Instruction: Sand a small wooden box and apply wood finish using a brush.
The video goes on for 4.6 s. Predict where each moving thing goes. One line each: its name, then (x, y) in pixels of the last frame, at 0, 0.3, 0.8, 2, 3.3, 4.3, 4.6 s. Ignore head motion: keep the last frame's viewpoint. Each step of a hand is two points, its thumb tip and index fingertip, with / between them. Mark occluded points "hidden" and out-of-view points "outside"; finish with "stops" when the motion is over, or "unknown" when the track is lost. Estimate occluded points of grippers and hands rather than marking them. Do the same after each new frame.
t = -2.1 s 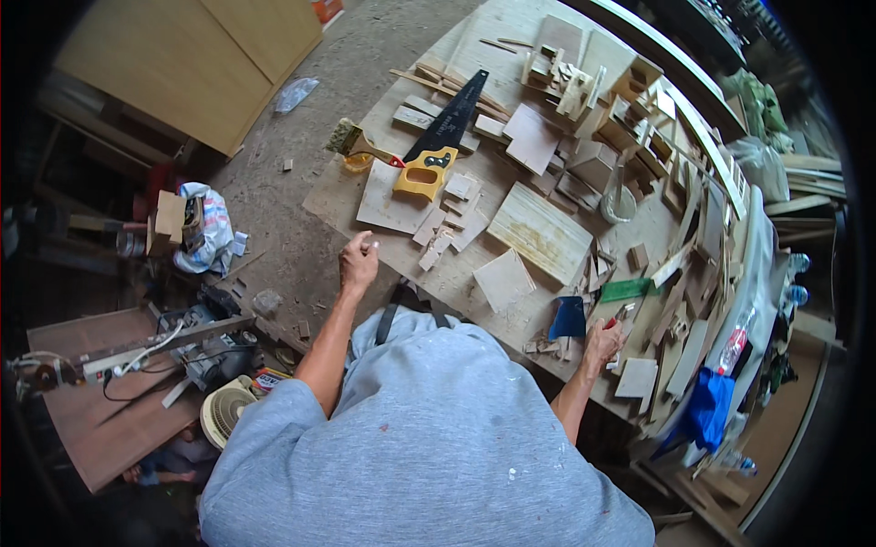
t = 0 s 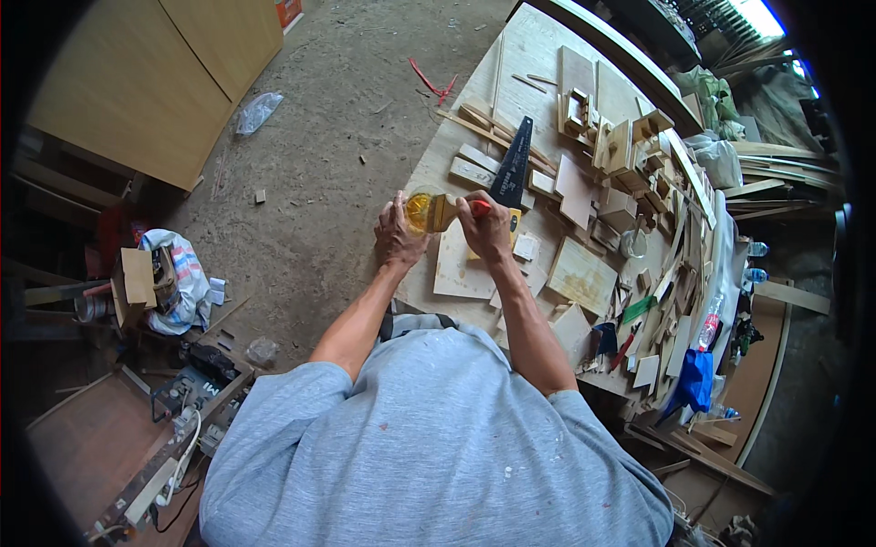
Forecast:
paintbrush with red-tipped wooden handle: (450, 212) (439, 193) (463, 203) (449, 228) (611, 349) (602, 344) (610, 332)
left hand: (433, 232)/(397, 193) (434, 232)/(401, 192) (433, 234)/(405, 196) (434, 233)/(405, 192) (535, 337)/(568, 300) (541, 340)/(556, 292) (541, 340)/(557, 293)
right hand: (458, 202)/(464, 206) (435, 184)/(448, 186) (459, 195)/(468, 199) (450, 235)/(450, 223) (622, 345)/(611, 331) (606, 334)/(592, 337) (605, 321)/(596, 322)

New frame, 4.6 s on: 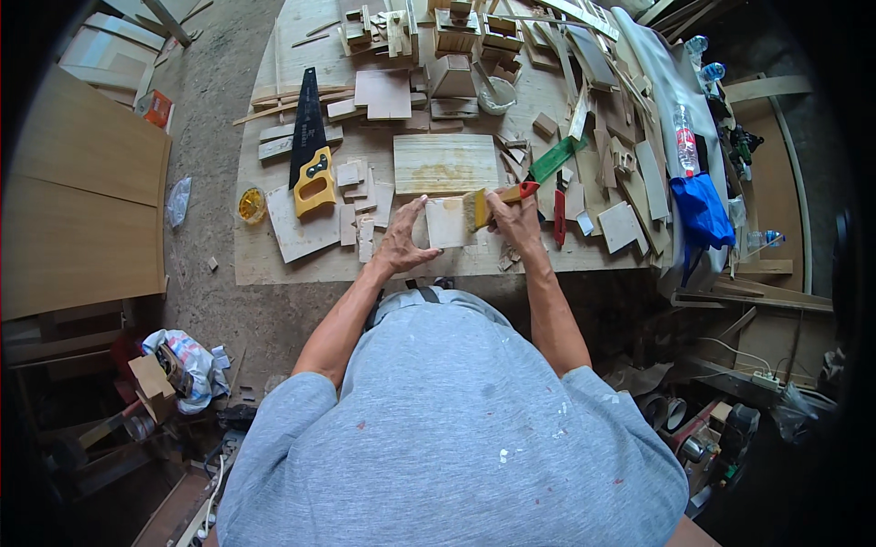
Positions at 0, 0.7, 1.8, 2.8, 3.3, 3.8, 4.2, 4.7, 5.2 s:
paintbrush with red-tipped wooden handle: (495, 201) (469, 202) (498, 198) (481, 204) (466, 208) (468, 210) (423, 225) (466, 231) (469, 231)
right hand: (484, 192)/(483, 200) (456, 194)/(458, 205) (486, 188)/(493, 203) (469, 199)/(482, 208) (451, 206)/(464, 214) (458, 203)/(464, 214) (432, 227)/(443, 229) (464, 232)/(467, 232) (463, 242)/(466, 236)

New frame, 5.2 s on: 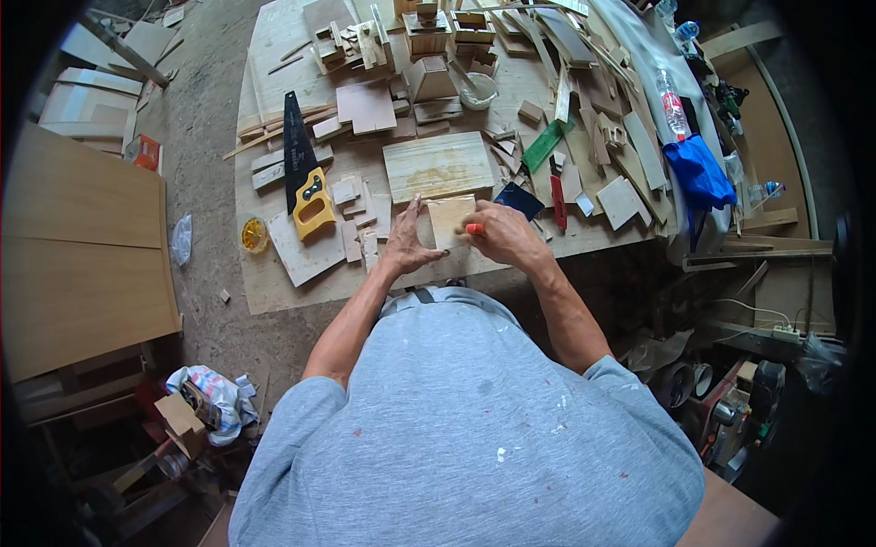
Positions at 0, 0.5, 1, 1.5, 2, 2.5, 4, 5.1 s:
paintbrush with red-tipped wooden handle: (469, 228) (463, 236) (455, 227) (480, 222) (441, 227) (424, 225) (465, 242) (484, 214)
right hand: (465, 240)/(468, 233) (458, 245)/(463, 240) (453, 241)/(463, 234) (473, 221)/(482, 229) (447, 228)/(454, 228) (432, 222)/(439, 223) (460, 250)/(461, 240) (470, 212)/(477, 224)

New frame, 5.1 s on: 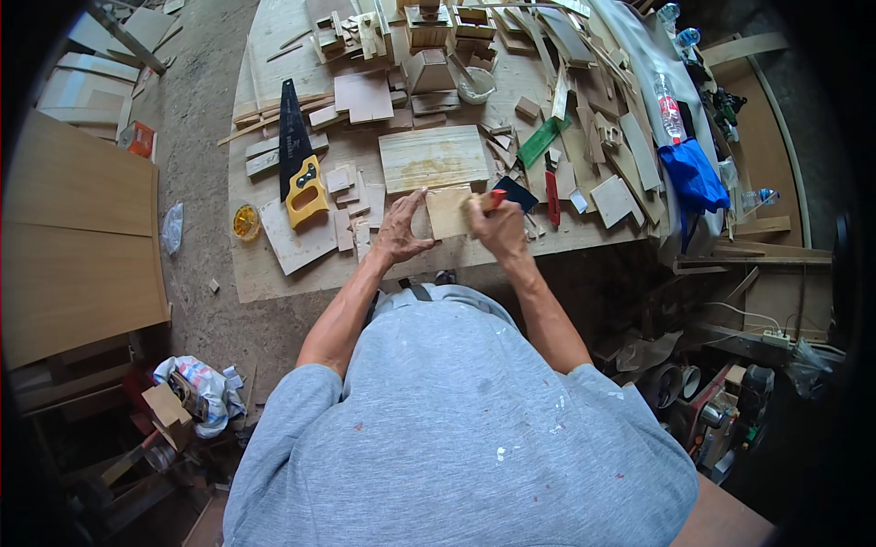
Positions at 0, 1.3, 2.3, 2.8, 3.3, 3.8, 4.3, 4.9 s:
paintbrush with red-tipped wooden handle: (479, 208) (506, 179) (465, 188) (455, 183) (451, 184) (459, 188) (444, 206) (480, 216)
right hand: (465, 205)/(471, 218) (496, 169)/(501, 178) (467, 196)/(459, 191) (461, 189)/(455, 186) (455, 197)/(457, 190) (456, 196)/(451, 188) (440, 207)/(444, 206) (465, 218)/(465, 208)

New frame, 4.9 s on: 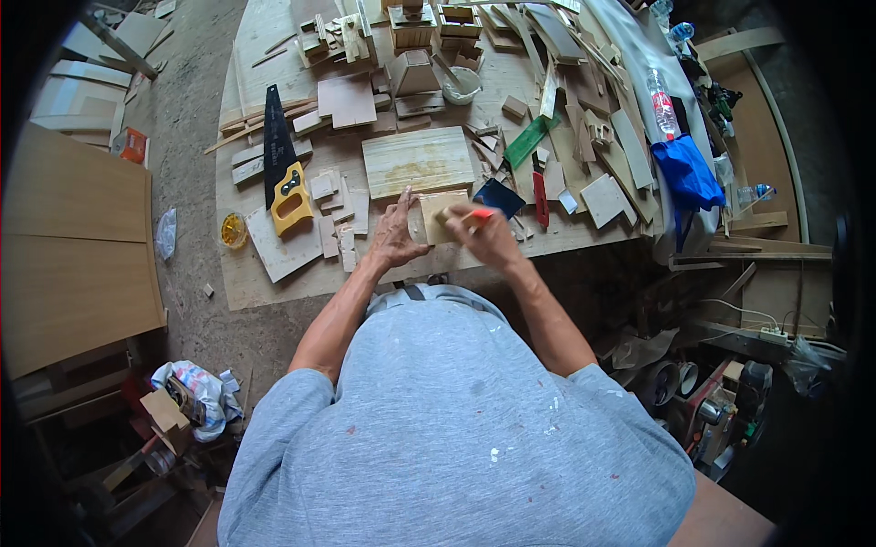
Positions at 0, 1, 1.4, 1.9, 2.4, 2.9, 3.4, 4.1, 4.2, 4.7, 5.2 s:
paintbrush with red-tipped wooden handle: (464, 219) (497, 213) (493, 222) (494, 225) (470, 238) (506, 198) (504, 196) (492, 188) (492, 193) (509, 216) (480, 212)
small square-topped wooden box piece: (442, 217) (443, 215) (443, 217) (448, 216) (456, 209) (458, 222) (443, 217) (435, 204) (432, 204) (422, 185) (429, 200)
left hand: (427, 247)/(405, 185) (425, 246)/(404, 186) (424, 248)/(405, 187) (430, 245)/(410, 184) (450, 240)/(431, 168) (449, 242)/(454, 188) (431, 240)/(443, 195) (414, 229)/(415, 178) (412, 230)/(410, 179) (421, 215)/(386, 177) (429, 215)/(415, 205)
right hand: (449, 222)/(448, 211) (489, 210)/(485, 200) (483, 222)/(482, 209) (479, 225)/(481, 213) (473, 250)/(452, 232) (508, 183)/(501, 184) (506, 184)/(499, 183) (487, 182)/(483, 174) (486, 188)/(480, 179) (503, 208)/(502, 194) (469, 215)/(470, 198)

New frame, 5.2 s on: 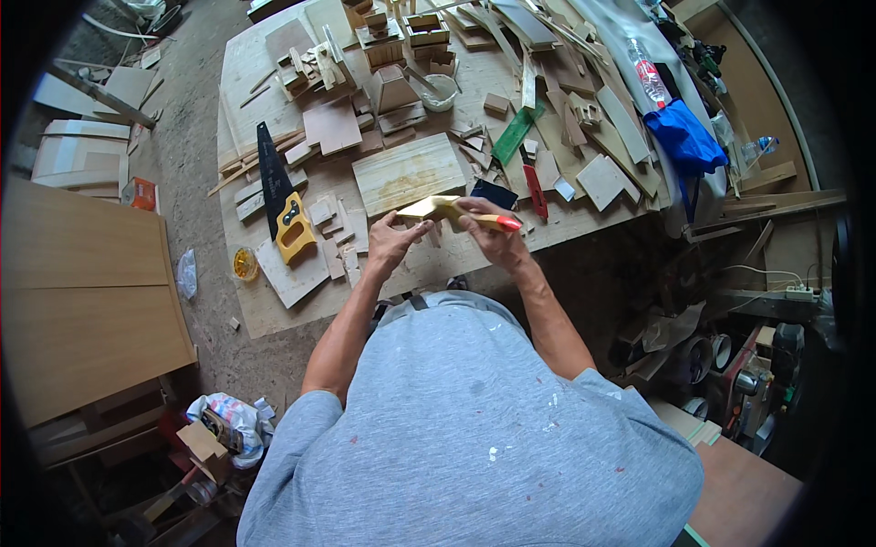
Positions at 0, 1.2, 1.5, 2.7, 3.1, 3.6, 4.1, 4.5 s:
paintbrush with red-tipped wooden handle: (471, 215) (480, 210) (482, 213) (477, 226) (519, 213) (468, 204) (275, 210) (252, 232)
small square-topped wooden box piece: (424, 211) (426, 209) (427, 208) (424, 207) (438, 207) (441, 219) hidden hidden
left hand: (426, 225)/(412, 218) (424, 223)/(407, 212) (429, 225)/(413, 217) (423, 222)/(415, 221) (430, 241)/(399, 195) (416, 244)/(410, 198) (267, 286)/(254, 278) (275, 261)/(230, 262)
right hand: (461, 219)/(460, 203) (474, 217)/(469, 203) (476, 220)/(471, 206) (469, 230)/(458, 215) (512, 215)/(511, 200) (456, 203)/(453, 184) (263, 205)/(272, 207) (241, 232)/(255, 230)

